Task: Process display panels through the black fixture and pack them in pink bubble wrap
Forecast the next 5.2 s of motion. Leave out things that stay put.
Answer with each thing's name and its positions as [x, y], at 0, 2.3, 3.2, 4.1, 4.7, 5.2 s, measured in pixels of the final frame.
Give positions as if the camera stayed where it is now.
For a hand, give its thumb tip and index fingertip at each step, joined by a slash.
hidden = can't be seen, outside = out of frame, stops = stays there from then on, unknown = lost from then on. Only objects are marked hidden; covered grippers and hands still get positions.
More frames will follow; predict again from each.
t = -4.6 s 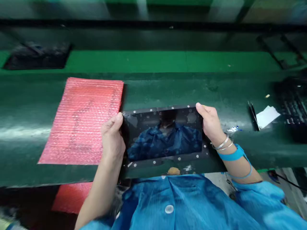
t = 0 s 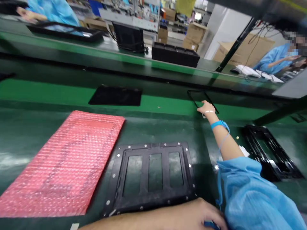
black glossy display panel with silver back: hidden [88, 151] [68, 148] [183, 149] [172, 173] [174, 173]
thin black plastic frame: [202, 101] [157, 182] [157, 182] [157, 182] hidden hidden
pink bubble wrap sheet: [67, 163] outside outside stops
left hand: outside outside [16, 161]/outside [97, 213]/[106, 165] [125, 193]/[124, 164] [127, 192]/[126, 165]
right hand: [196, 106]/[199, 103] [200, 146]/[196, 141] [200, 145]/[196, 141] [188, 173]/[176, 161] [181, 168]/[186, 159] [182, 165]/[185, 160]

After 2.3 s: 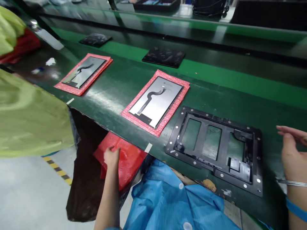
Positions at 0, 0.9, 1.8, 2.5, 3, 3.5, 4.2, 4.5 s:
black glossy display panel with silver back: [156, 101] [149, 91] [269, 124] [227, 148] [228, 148] [229, 147] [228, 146] [214, 144]
pink bubble wrap sheet: [122, 160] [119, 150] stops
left hand: [116, 135]/[112, 134] [131, 85]/[124, 87] [196, 123]/[197, 95] [185, 136]/[184, 117] [185, 137]/[186, 118] [186, 139]/[190, 126] [187, 141]/[190, 126] [189, 141]/[193, 126]
right hand: [285, 136]/[278, 129] [288, 135]/[278, 129] [301, 144]/[271, 126] [254, 144]/[258, 140] [253, 142]/[257, 140] [250, 141]/[256, 140] [251, 138]/[264, 153] [259, 133]/[267, 148]

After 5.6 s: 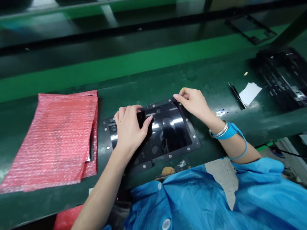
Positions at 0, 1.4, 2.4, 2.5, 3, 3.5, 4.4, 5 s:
black glossy display panel with silver back: [153, 133] [130, 116] [128, 95] [112, 91] [43, 28] [4, 88] stops
thin black plastic frame: [250, 29] [250, 29] [250, 29] [250, 29] [250, 29] [199, 22] [136, 124] [140, 150]
pink bubble wrap sheet: [55, 141] [55, 141] [55, 141] [55, 141] [55, 141] [55, 141] [38, 154] outside
left hand: [151, 117]/[144, 110] [72, 120]/[93, 125] [120, 128]/[119, 122] [107, 125]/[107, 121] [66, 123]/[81, 119] [64, 119]/[77, 119] [65, 143]/[59, 143] outside
right hand: [174, 96]/[181, 102] [160, 102]/[168, 118] [171, 92]/[176, 96] [161, 85]/[170, 87] [150, 53]/[154, 58] [201, 50]/[207, 43] [179, 126]/[168, 124] [164, 129]/[160, 125]

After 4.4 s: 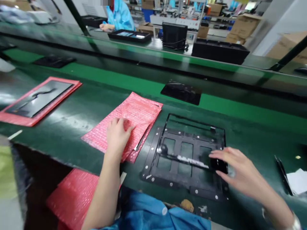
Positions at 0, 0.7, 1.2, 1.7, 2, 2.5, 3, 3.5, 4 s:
black glossy display panel with silver back: hidden [135, 124] [135, 124] [137, 122] [131, 121] [151, 126] [230, 145] [202, 166] [201, 165]
thin black plastic frame: [194, 143] [187, 164] [189, 161] [189, 161] [189, 161] [189, 161] [189, 161] hidden hidden
pink bubble wrap sheet: [122, 125] [63, 190] [90, 191] stops
left hand: [132, 125]/[129, 123] [73, 173]/[71, 177] [91, 144]/[84, 137] [128, 122]/[119, 120] [127, 120]/[118, 122] [145, 135]/[142, 126] [183, 155]/[181, 131] [153, 153]/[155, 142] [160, 160]/[160, 142]
right hand: [221, 165]/[211, 157] [210, 159]/[206, 153] [223, 145]/[219, 145] [226, 143]/[221, 143] [225, 142]/[219, 142] [211, 160]/[211, 150] [244, 168]/[235, 154] [222, 164]/[225, 151] [215, 163]/[220, 151]

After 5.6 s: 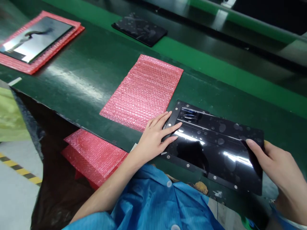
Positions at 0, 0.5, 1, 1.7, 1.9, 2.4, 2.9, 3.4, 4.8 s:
black glossy display panel with silver back: [216, 146] [209, 143] [200, 139] [211, 138] [219, 141] [218, 139] [212, 106] [215, 109] [238, 63]
left hand: [177, 137]/[182, 125] [193, 146]/[202, 135] [233, 200]/[245, 182] [222, 122]/[217, 113] [228, 122]/[225, 112] [190, 96]/[180, 100] [177, 79]/[161, 93] [177, 79]/[167, 93] [227, 52]/[221, 48]
right hand: [243, 139]/[255, 157] [250, 129]/[257, 141] [234, 127]/[251, 131] [249, 121]/[251, 125] [257, 119]/[257, 133] [291, 123]/[265, 137] [258, 131]/[243, 136] [262, 133]/[246, 139] [256, 120]/[251, 112]

